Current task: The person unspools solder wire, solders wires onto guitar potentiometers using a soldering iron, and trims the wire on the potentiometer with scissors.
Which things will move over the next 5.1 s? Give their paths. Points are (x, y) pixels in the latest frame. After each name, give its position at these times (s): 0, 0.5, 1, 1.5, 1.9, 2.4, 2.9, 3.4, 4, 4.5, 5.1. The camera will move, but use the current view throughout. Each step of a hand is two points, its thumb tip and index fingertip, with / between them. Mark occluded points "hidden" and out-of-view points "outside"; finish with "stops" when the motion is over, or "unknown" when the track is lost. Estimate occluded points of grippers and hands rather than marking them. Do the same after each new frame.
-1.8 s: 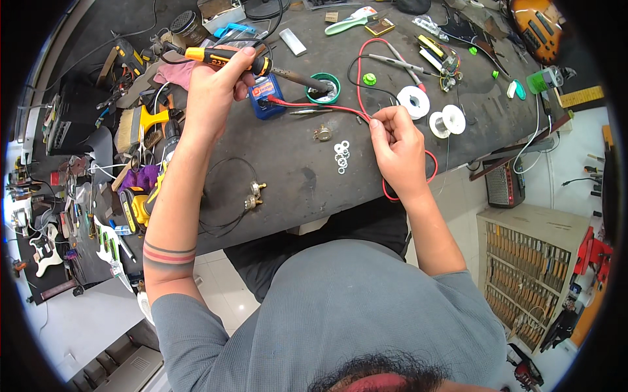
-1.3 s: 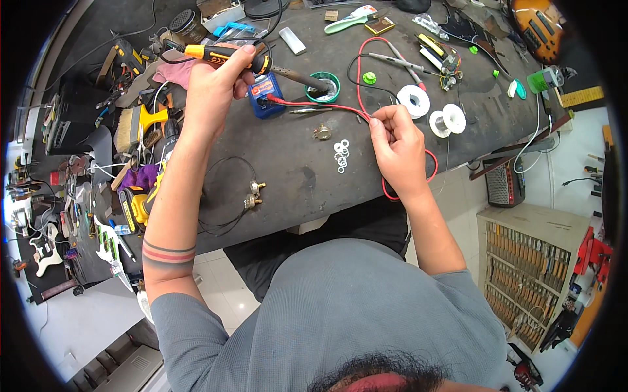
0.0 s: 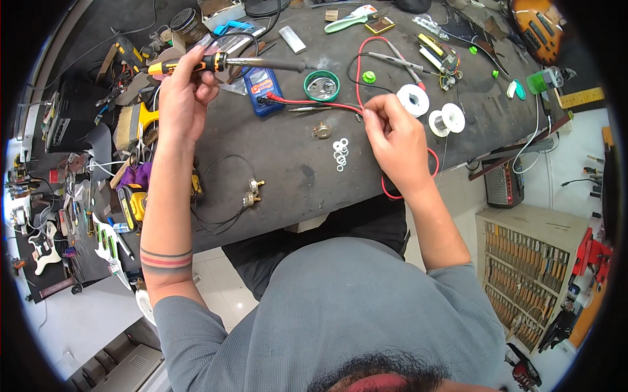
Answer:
soldering iron with black and orange handle: (222, 63) (180, 86) (161, 103) (154, 182) (174, 233) (192, 257) (192, 245) stops
strand of solder wire: (361, 111) (343, 81) (349, 77) (313, 169) (278, 208) (271, 206) stops
left hand: (195, 49)/(206, 58) (147, 82)/(159, 90) (130, 105)/(143, 114) (121, 197)/(129, 178) (142, 256)/(148, 243) (154, 284)/(164, 269) (154, 274)/(161, 258) (154, 265)/(170, 258) stops
right hand: (366, 112)/(372, 110) (347, 82)/(351, 80) (353, 80)/(358, 76) (318, 172)/(317, 169) (282, 210)/(280, 208) (275, 204)/(275, 209) stops

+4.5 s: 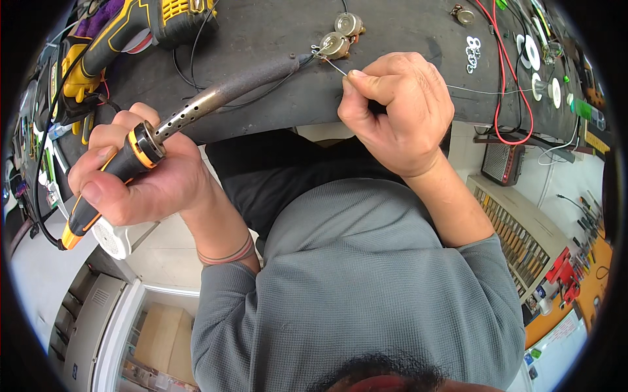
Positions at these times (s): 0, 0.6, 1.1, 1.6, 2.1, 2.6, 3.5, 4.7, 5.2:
left hand: (84, 177)/(113, 155) (84, 173)/(115, 155) (82, 175)/(114, 156) (83, 175)/(113, 151) (86, 178)/(105, 143) (85, 180)/(104, 145) (85, 182)/(104, 144) (82, 181)/(105, 145) (74, 183)/(103, 153)

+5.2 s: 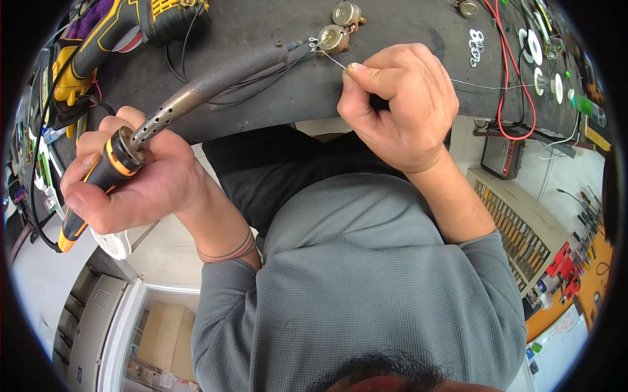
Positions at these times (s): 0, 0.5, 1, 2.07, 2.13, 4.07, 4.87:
soldering iron with black and orange handle: (149, 130) (138, 129) (141, 128) (159, 127) (159, 128) (159, 128) (136, 120)

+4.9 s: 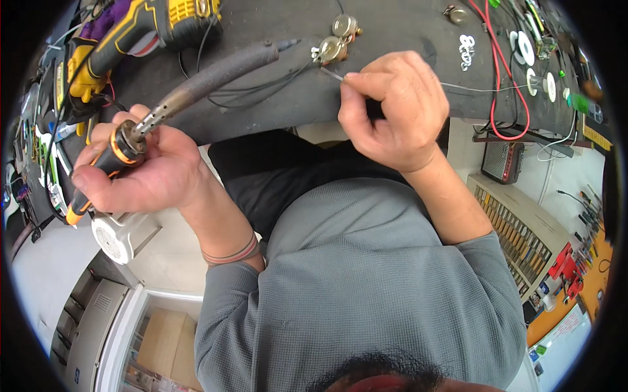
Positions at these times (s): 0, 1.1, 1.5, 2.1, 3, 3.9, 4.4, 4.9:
strand of solder wire: (343, 80) (420, 96) (424, 96) (432, 99) (432, 95) (431, 92) (476, 109) (476, 109)
potentiometer with black wires: (333, 49) (333, 49) (333, 49) (333, 49) (333, 49) (333, 49) (333, 49) (321, 42)
right hand: (351, 82)/(356, 84) (392, 89)/(400, 77) (384, 101)/(394, 90) (387, 109)/(399, 97) (383, 120)/(391, 105) (394, 111)/(406, 101) (377, 73)/(379, 60) (340, 59)/(350, 57)

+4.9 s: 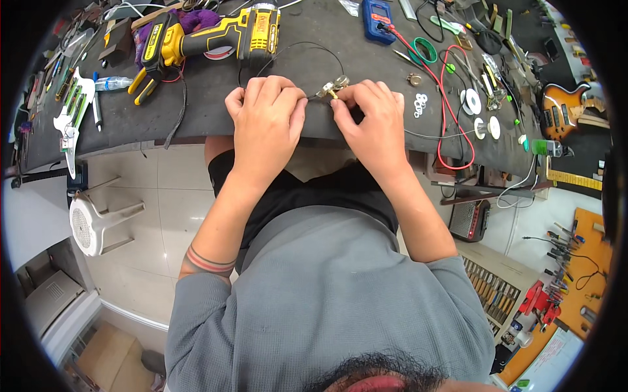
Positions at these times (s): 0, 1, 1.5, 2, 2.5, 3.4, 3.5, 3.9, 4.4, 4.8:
potentiometer with black wires: (328, 90) (402, 159) (410, 181) (426, 143) (473, 115) (391, 133) (394, 139) (405, 135) (428, 128) (448, 129)
left hand: (302, 104)/(300, 100) (356, 153)/(355, 150) (335, 167)/(338, 161) (304, 133)/(306, 126) (272, 87)/(270, 82) (309, 155)/(311, 129) (342, 162)/(344, 138) (358, 160)/(361, 159) (285, 99)/(306, 85) (203, 6)/outside
right hand: (337, 104)/(344, 103) (385, 158)/(393, 150) (400, 172)/(410, 168) (416, 143)/(420, 138) (467, 122)/(463, 112) (390, 134)/(383, 127) (393, 139)/(386, 132) (401, 140)/(394, 127) (430, 129)/(423, 121) (449, 131)/(441, 119)

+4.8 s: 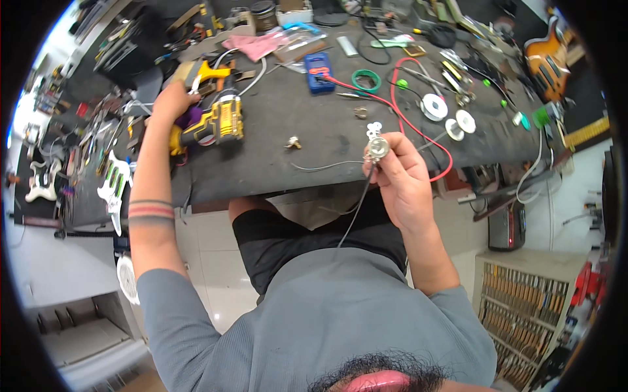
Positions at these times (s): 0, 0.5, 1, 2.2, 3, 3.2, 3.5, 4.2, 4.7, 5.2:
potentiometer with black wires: (377, 148) (379, 163) (350, 182) (333, 210) (329, 214) (329, 213) (329, 210) (322, 209) (319, 208) hidden
black-handled scissors: (192, 101) (193, 106) (297, 287) (296, 242) (293, 241) (293, 239) (295, 236) (296, 224) (297, 216) (299, 215)
left hand: (197, 96)/(185, 91) (198, 114)/(195, 109) (305, 292)/(313, 290) (284, 272)/(293, 243) (284, 272)/(292, 244) (286, 270)/(293, 242) (287, 265)/(295, 235) (272, 235)/(298, 215) (269, 225)/(295, 206) (270, 224)/(296, 204)
right hand: (386, 148)/(376, 141) (388, 162)/(379, 155) (361, 181)/(352, 175) (342, 205)/(338, 202) (337, 209)/(337, 203) (337, 209)/(336, 203) (336, 206)/(331, 202) (330, 203)/(321, 203) (326, 201)/(317, 204) unknown

